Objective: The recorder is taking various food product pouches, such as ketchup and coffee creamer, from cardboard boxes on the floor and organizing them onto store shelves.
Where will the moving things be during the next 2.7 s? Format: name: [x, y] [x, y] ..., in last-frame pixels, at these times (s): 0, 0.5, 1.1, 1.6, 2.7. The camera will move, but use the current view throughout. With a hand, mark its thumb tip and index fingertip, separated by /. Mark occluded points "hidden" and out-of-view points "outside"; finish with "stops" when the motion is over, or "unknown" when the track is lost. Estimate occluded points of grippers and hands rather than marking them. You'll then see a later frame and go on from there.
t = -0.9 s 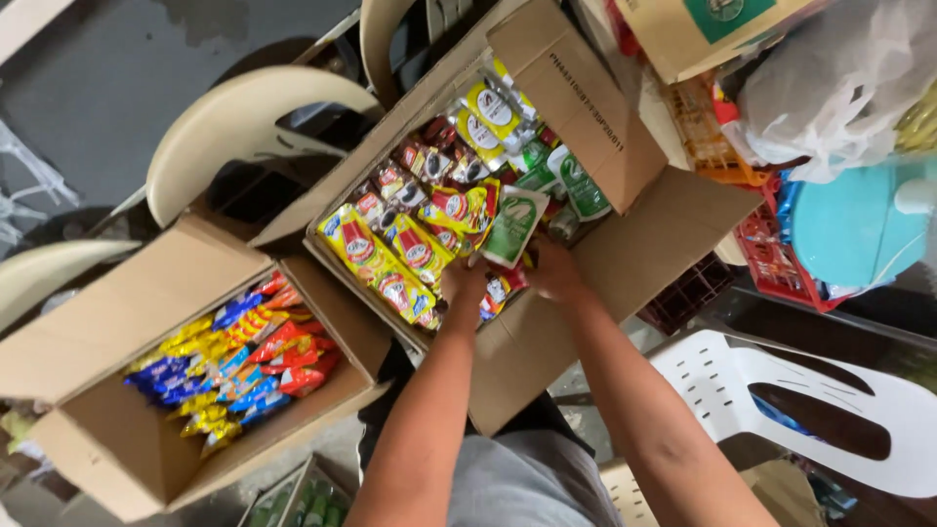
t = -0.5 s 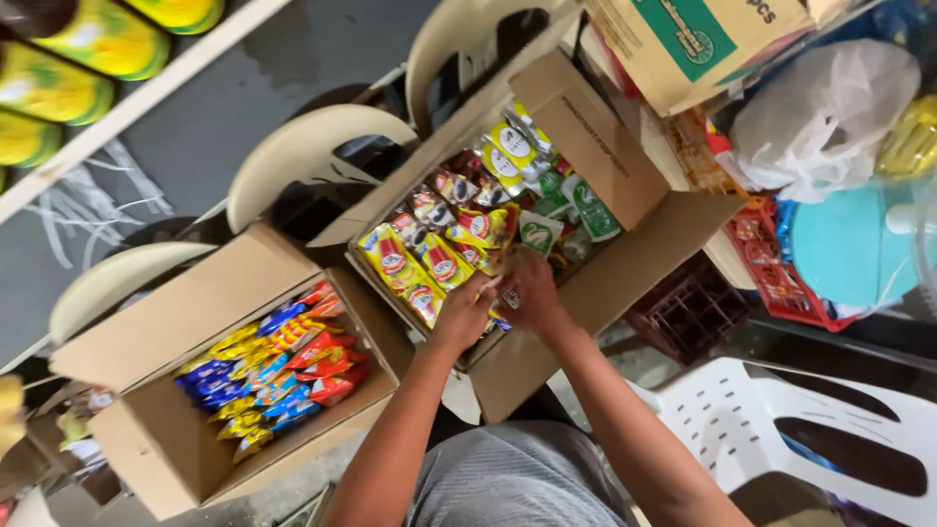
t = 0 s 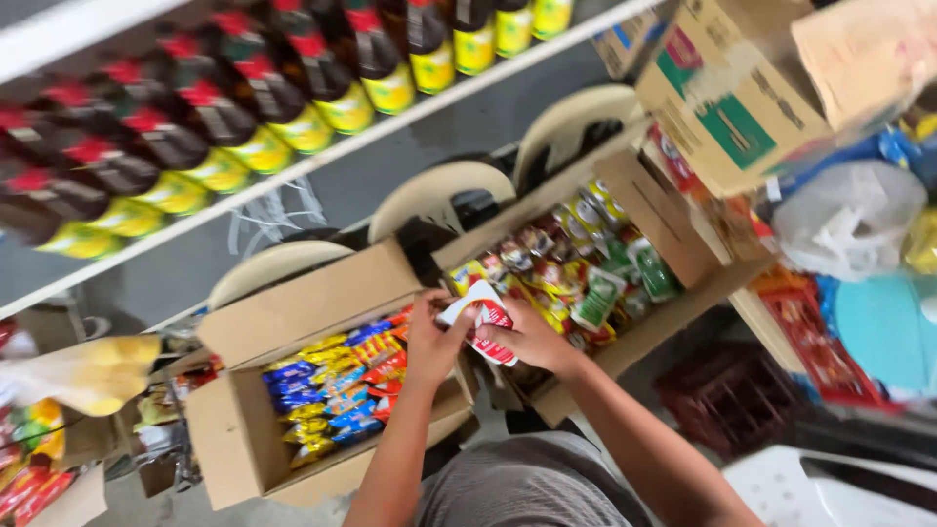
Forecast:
red and white soy sauce pouch: [486, 322] [153, 315] outside outside hidden
left hand: [467, 306]/[452, 295] [106, 355]/[107, 334] outside outside [587, 328]/[578, 308]
right hand: [480, 330]/[481, 308] [195, 328]/[184, 273] outside outside [589, 313]/[587, 310]

